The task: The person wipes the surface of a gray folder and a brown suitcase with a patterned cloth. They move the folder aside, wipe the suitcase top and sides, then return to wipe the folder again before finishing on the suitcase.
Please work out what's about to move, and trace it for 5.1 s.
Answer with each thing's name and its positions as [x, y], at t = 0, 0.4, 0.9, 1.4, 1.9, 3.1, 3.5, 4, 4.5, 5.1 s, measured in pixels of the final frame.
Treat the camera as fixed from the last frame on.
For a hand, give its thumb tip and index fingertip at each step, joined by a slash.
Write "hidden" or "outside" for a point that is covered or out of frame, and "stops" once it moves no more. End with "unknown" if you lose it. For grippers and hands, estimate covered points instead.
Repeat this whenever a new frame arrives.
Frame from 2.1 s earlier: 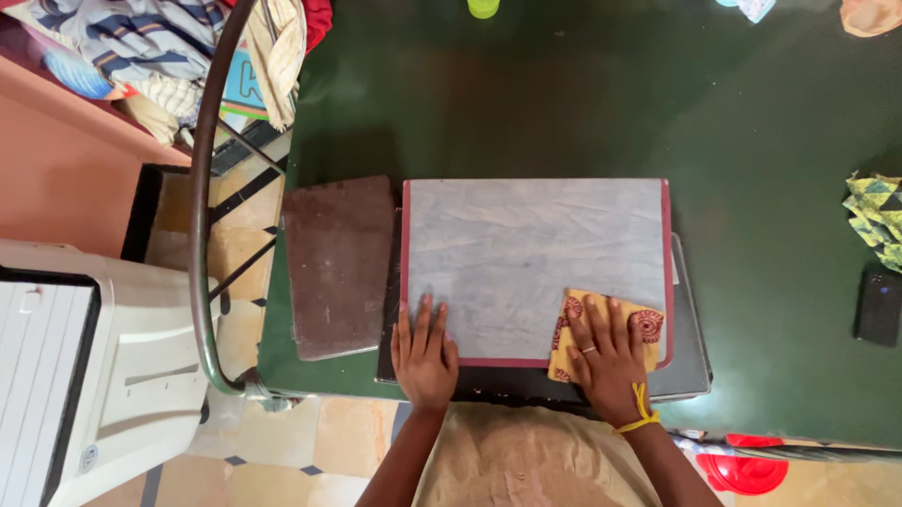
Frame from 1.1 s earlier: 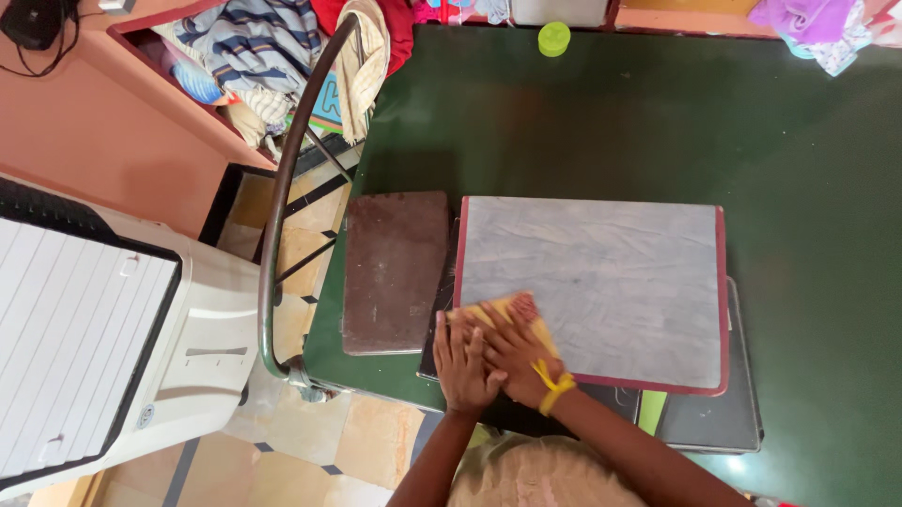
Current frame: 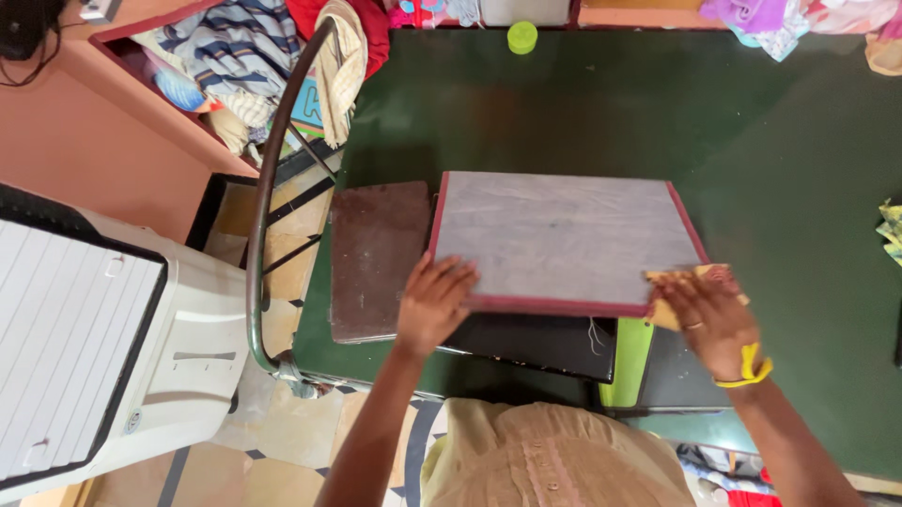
gray folder with maroon trim: [567, 239] [601, 286] [554, 317] [560, 316] [562, 309] [571, 304] [571, 304] [571, 304] [582, 315] [558, 318]
yellow patterned cloth: [693, 293] [779, 236] [655, 213] [605, 290] [552, 265] [484, 302] [470, 299] [476, 283] [476, 285] [470, 279]
left hand: [464, 301]/[477, 273] [472, 286]/[437, 260] [449, 274]/[439, 251] [438, 284]/[416, 256] [426, 284]/[416, 261] [456, 297]/[451, 288] [450, 292]/[447, 288] [443, 317]/[433, 306] [430, 330]/[427, 328] [461, 343]/[458, 314]
right hand: [679, 300]/[668, 284] [782, 235]/[780, 215] [662, 222]/[654, 207] [598, 278]/[598, 248] [526, 262]/[533, 242] [475, 284]/[476, 243] [482, 295]/[479, 266] [446, 300]/[439, 263] [440, 295]/[434, 256] [437, 291]/[430, 258]

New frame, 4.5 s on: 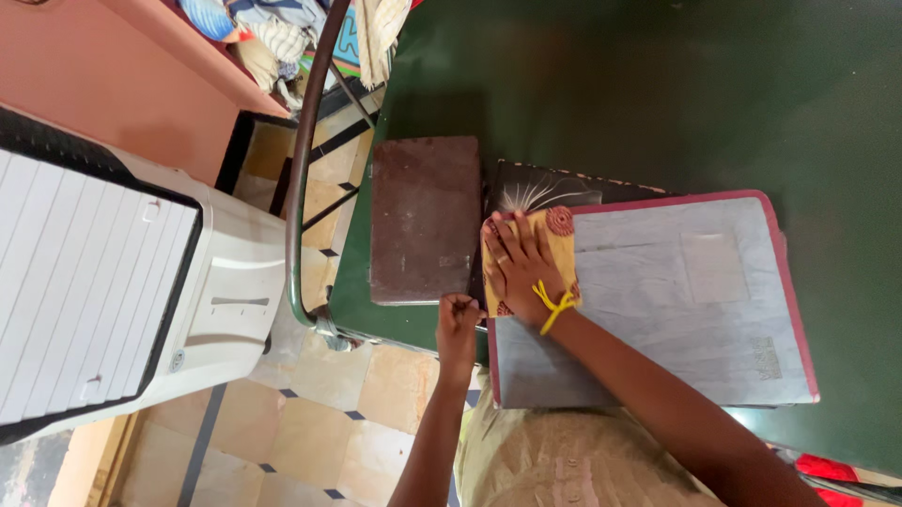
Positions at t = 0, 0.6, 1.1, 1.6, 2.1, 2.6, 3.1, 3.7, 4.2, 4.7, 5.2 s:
gray folder with maroon trim: [645, 304] [622, 306] [615, 311] [623, 316] [617, 309] [626, 314] [624, 295] [620, 257] [610, 256] [639, 247] [615, 248]
yellow patterned cloth: [530, 261] [523, 254] [678, 257] [545, 286] [714, 340] [571, 322] [717, 352] [557, 334] [722, 304] [540, 336] [498, 218]
left hand: [474, 303]/[471, 300] [509, 320]/[509, 290] [506, 311]/[498, 278] [507, 311]/[501, 280] [507, 308]/[499, 276] [511, 308]/[505, 276] [512, 299]/[501, 264] [505, 276]/[492, 244] [505, 277]/[489, 245] [463, 271]/[477, 234] [440, 270]/[457, 234]
right hand: [490, 268]/[488, 227] [486, 264]/[482, 228] [634, 257]/[647, 215] [518, 301]/[517, 261] [673, 341]/[684, 298] [539, 347]/[539, 298] [684, 359]/[677, 320] [519, 382]/[512, 335] [689, 350]/[694, 294] [524, 394]/[490, 367] [472, 241]/[468, 201]

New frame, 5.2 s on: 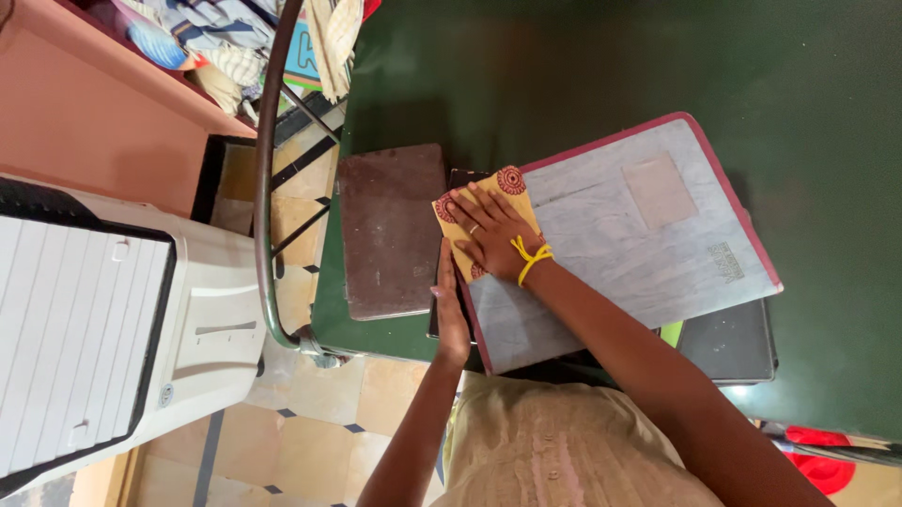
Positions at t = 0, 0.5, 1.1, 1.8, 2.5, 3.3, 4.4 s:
gray folder with maroon trim: [609, 244] [594, 233] [597, 245] [595, 233] [577, 259] [579, 262] [553, 233]
yellow patterned cloth: [486, 220] [521, 308] [565, 195] [532, 288] [696, 310] [592, 182] [580, 293]
left hand: [431, 287]/[446, 243] [442, 278]/[441, 243] [481, 279]/[463, 248] [475, 263]/[455, 232] [562, 303]/[539, 259] [571, 317]/[549, 271] [398, 321]/[405, 300]
right hand: [463, 247]/[453, 206] [493, 335]/[476, 292] [541, 224]/[537, 190] [510, 317]/[494, 275] [700, 314]/[725, 275] [558, 176]/[567, 139] [562, 329]/[523, 299]

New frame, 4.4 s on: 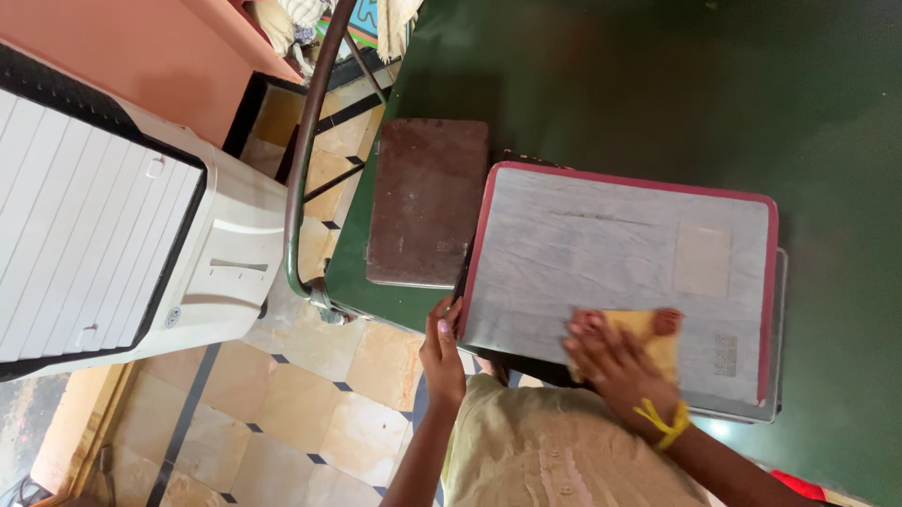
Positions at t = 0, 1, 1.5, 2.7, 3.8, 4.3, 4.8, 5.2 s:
gray folder with maroon trim: [620, 279] [613, 268] [613, 277] [616, 286] [624, 291] [612, 279] [598, 275] [596, 287]
yellow patterned cloth: [627, 345] [558, 313] [564, 210] [729, 345] [550, 317] [565, 329] [740, 348] [729, 372]
left hand: [441, 320]/[448, 301] [465, 319]/[462, 297] [493, 332]/[470, 302] [511, 342]/[477, 300] [476, 321]/[459, 300] [477, 314]/[466, 301] [476, 313]/[461, 295] [513, 297]/[471, 271]
right hand: [597, 373]/[568, 334] [525, 368]/[515, 320] [529, 228]/[532, 188] [683, 358]/[708, 310] [517, 348]/[506, 304] [539, 364]/[526, 327] [721, 360]/[756, 319] [731, 377]/[727, 361]

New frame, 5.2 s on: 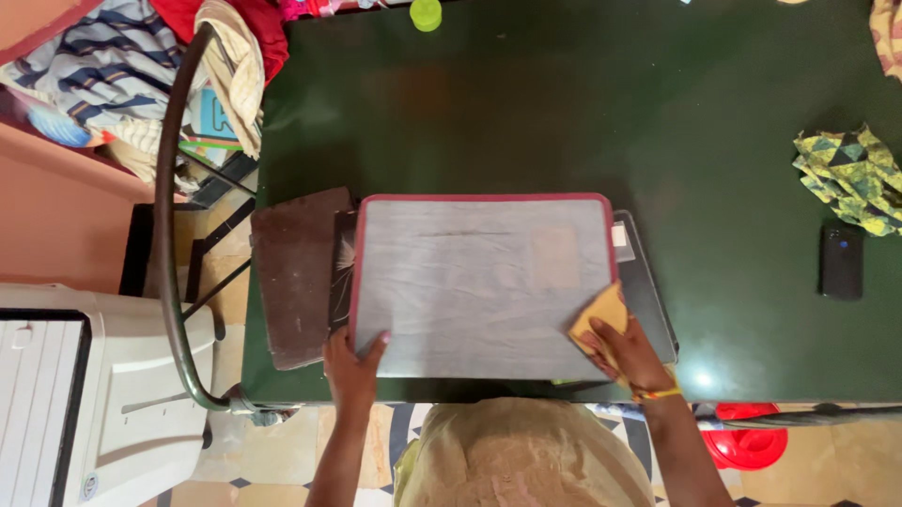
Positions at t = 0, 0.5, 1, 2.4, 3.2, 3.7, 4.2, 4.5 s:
gray folder with maroon trim: [486, 286] [632, 286] [613, 287] [561, 215] stops
yellow patterned cloth: [600, 321] [709, 393] [610, 364] [431, 321] [365, 245] [366, 226] stops
brown suitcase: [299, 277] [299, 277] [299, 277] [299, 277] [324, 247] stops
left hand: [390, 337]/[348, 329] [538, 265]/[516, 227] [585, 385]/[593, 347] [416, 343]/[417, 332] [378, 302]/[373, 294] [406, 260]/[402, 261] [402, 243]/[395, 236] [404, 240]/[395, 233]
right hand: [599, 326]/[600, 310] [697, 387]/[681, 379] [605, 336]/[599, 344] [441, 315]/[439, 296] [358, 239]/[370, 235] [370, 232]/[368, 223] stops

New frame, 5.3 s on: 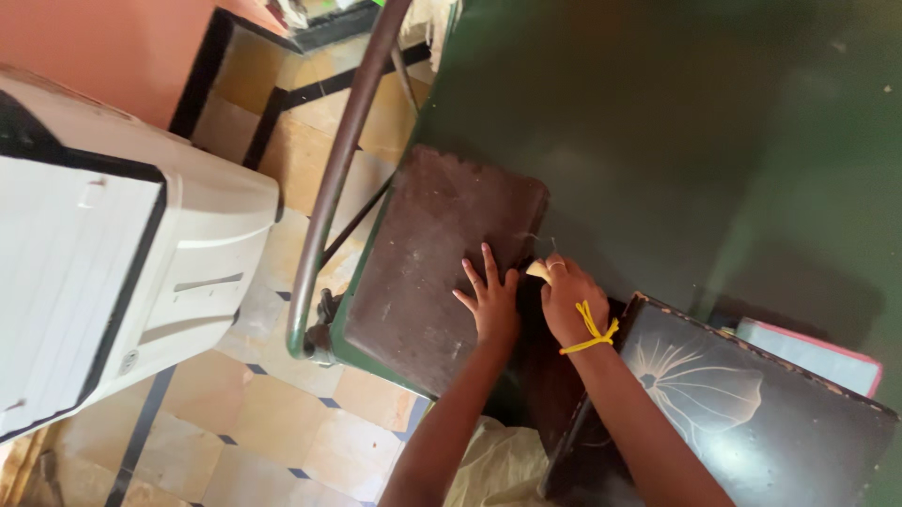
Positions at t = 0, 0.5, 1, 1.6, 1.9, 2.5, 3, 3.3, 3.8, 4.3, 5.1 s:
yellow patterned cloth: [540, 269] [547, 258] [478, 319] [498, 329] [496, 327] [558, 369] outside outside outside outside outside
brown suitcase: [444, 270] [430, 328] [417, 368] [423, 374] [431, 375] [504, 490] outside outside outside stops
left hand: [503, 297]/[509, 280] [458, 368]/[458, 325] [444, 383]/[436, 322] [432, 413]/[444, 363] [430, 402]/[445, 357] [435, 456]/[470, 398] outside outside outside outside outside/[803, 484]
right hand: [547, 285]/[549, 266] [554, 267]/[562, 242] [482, 369]/[460, 318] [509, 366]/[484, 334] [505, 361]/[479, 333] [591, 424]/[527, 361] outside outside outside outside outside

